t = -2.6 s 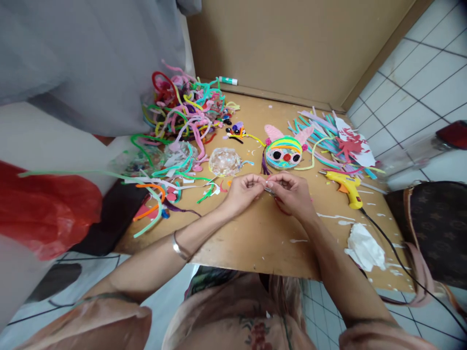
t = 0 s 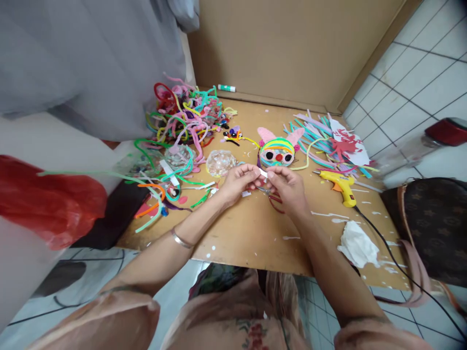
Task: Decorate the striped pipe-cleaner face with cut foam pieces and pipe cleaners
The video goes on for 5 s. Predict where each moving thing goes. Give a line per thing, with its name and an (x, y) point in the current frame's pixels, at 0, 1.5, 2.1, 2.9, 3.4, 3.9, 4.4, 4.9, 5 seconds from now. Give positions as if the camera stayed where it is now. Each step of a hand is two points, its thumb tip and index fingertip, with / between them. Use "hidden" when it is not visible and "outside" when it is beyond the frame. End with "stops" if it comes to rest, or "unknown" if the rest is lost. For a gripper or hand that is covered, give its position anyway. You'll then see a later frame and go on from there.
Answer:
small white foam piece: (263, 174) (261, 174) (263, 174) (265, 172) (263, 172) (262, 173) (263, 178) (252, 163) (252, 163)
left hand: (264, 171)/(260, 176) (262, 170)/(257, 175) (265, 174)/(260, 179) (266, 174)/(262, 178) (265, 174)/(260, 176) (264, 176)/(260, 180) (264, 181)/(260, 183) (253, 168)/(250, 170) (252, 166)/(249, 169)
right hand: (266, 172)/(267, 171) (265, 175)/(262, 177) (260, 177)/(261, 176) (264, 175)/(265, 176) (263, 176)/(263, 177) (262, 175)/(264, 179) (264, 177)/(268, 183) (278, 197)/(277, 196) (278, 199)/(277, 198)

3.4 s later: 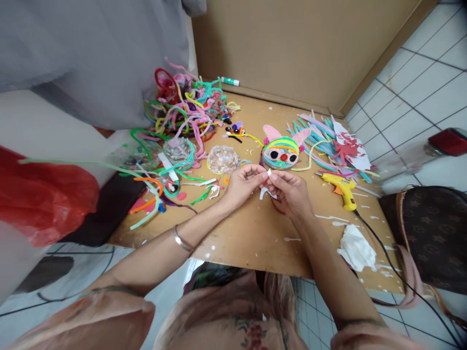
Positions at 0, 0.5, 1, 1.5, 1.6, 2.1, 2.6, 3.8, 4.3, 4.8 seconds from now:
red-handled scissors: (276, 201) (276, 203) (277, 201) (278, 201) (278, 201) (266, 190) (282, 173) (278, 188) stops
small white foam piece: (269, 172) (268, 172) (268, 178) (258, 162) (257, 162) (255, 160) (250, 152) (264, 170) stops
left hand: (272, 174)/(265, 176) (270, 176)/(265, 180) (269, 181)/(265, 183) (258, 167)/(255, 169) (258, 165)/(254, 168) (257, 163)/(252, 166) (254, 153)/(248, 159) (266, 174)/(262, 177) stops
right hand: (269, 176)/(268, 177) (268, 175)/(269, 179) (270, 177)/(273, 184) (280, 198)/(279, 197) (280, 200)/(279, 199) (272, 191)/(270, 190) (279, 180)/(280, 162) (263, 196)/(264, 190) (263, 196)/(267, 192) (264, 189)/(265, 190)

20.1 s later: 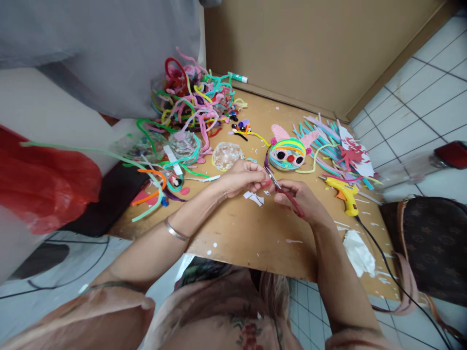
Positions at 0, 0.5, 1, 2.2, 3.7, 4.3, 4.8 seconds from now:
right hand: (269, 201)/(272, 196) (269, 201)/(273, 197) (268, 201)/(274, 197) (269, 193)/(272, 193) stops

